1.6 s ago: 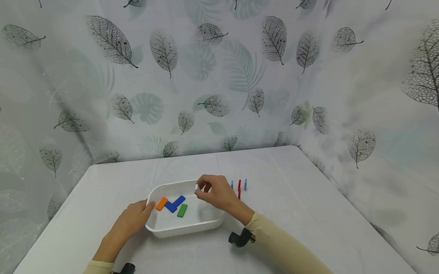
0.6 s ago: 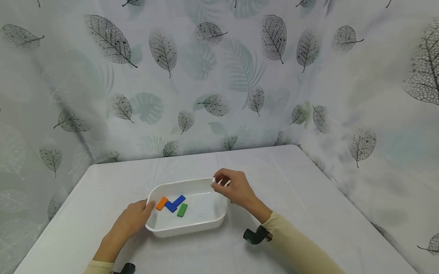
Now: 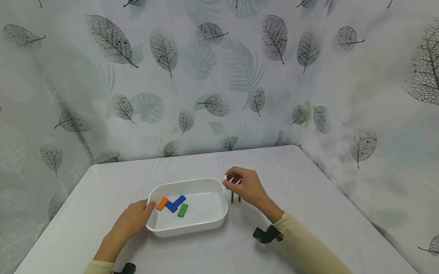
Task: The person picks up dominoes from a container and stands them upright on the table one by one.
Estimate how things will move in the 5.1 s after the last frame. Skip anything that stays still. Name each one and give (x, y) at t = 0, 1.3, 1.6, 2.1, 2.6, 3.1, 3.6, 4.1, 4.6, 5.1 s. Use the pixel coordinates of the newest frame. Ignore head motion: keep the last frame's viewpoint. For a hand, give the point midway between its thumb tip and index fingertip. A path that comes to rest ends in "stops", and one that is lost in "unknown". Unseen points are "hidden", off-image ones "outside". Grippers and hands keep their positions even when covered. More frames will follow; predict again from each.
white domino: (225, 178) (245, 181) (246, 182) (245, 186) (246, 189) (247, 191) stops
right hand: (226, 181) (246, 183) (246, 185) (246, 188) (247, 191) (247, 193) (247, 194) (248, 194) (248, 193) (249, 187)

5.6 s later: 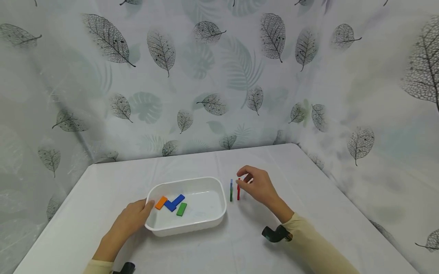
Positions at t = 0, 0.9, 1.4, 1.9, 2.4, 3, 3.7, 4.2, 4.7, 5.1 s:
green domino: (182, 209) (182, 209) (182, 209) (182, 209) (182, 209) (184, 210) (184, 208) (182, 206) (184, 202) (186, 200)
right hand: (238, 179) (208, 184) (195, 192) (186, 202) (181, 210) (183, 215) (185, 213) (184, 210) (184, 206) (187, 204)

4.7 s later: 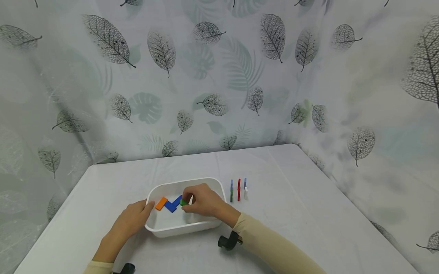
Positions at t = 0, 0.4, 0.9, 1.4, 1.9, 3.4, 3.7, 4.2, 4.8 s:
green domino: (184, 202) (186, 201) (189, 197) (193, 193) (204, 189) (228, 193) (230, 194) (230, 199) (230, 201)
right hand: (184, 206) (187, 205) (190, 201) (195, 197) (204, 193) (229, 196) (231, 198) (231, 202) (231, 204)

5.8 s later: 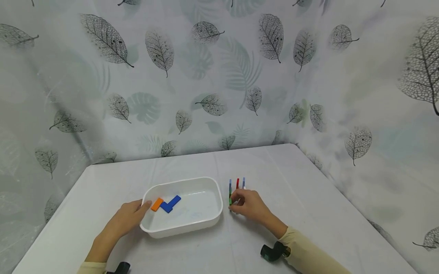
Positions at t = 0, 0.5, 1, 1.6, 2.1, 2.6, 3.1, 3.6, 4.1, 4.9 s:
right hand: (231, 205) (232, 207) (232, 206) (231, 205) (231, 200) (216, 193) (199, 191) (188, 195) (179, 197) (173, 208)

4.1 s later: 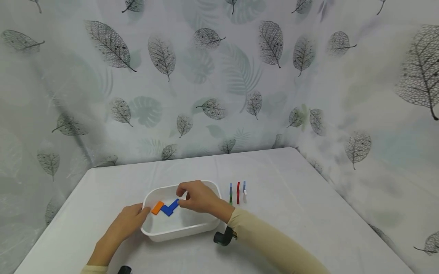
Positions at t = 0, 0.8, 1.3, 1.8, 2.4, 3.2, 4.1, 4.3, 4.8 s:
right hand: (179, 200) (173, 211) (178, 212) (182, 212) stops

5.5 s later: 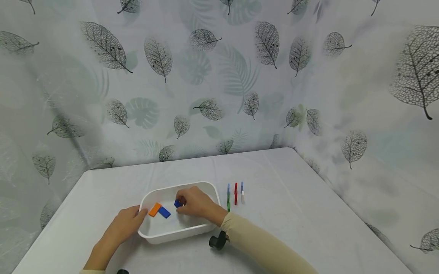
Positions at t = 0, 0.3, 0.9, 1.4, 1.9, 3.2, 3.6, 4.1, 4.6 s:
blue domino: (178, 203) (179, 203) (181, 201) (185, 196) (191, 192) (215, 187) (222, 187) (231, 191) (236, 197)
right hand: (178, 208) (178, 208) (180, 206) (184, 201) (191, 197) (215, 191) (223, 192) (231, 195) (235, 201)

